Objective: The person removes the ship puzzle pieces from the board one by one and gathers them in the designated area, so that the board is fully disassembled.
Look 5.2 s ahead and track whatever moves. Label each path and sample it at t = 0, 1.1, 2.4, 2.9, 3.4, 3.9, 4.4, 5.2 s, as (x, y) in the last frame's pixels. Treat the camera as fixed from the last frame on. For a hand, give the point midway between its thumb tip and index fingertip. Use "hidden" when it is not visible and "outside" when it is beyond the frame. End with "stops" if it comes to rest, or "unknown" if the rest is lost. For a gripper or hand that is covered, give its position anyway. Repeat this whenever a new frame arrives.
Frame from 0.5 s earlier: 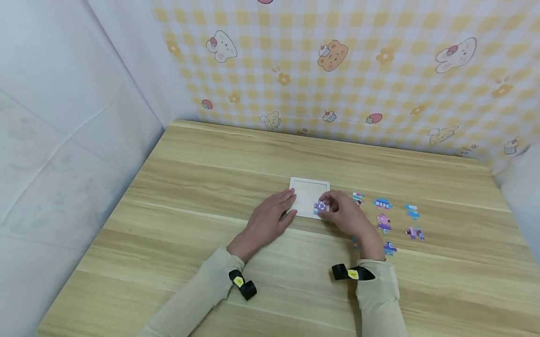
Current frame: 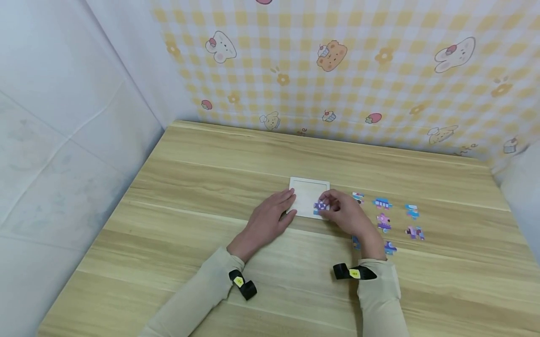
purple and blue puzzle piece: (321, 208) (321, 208) (359, 221) (418, 247) (421, 257) stops
right hand: (318, 207) (318, 206) (361, 217) (423, 244) (426, 255) stops

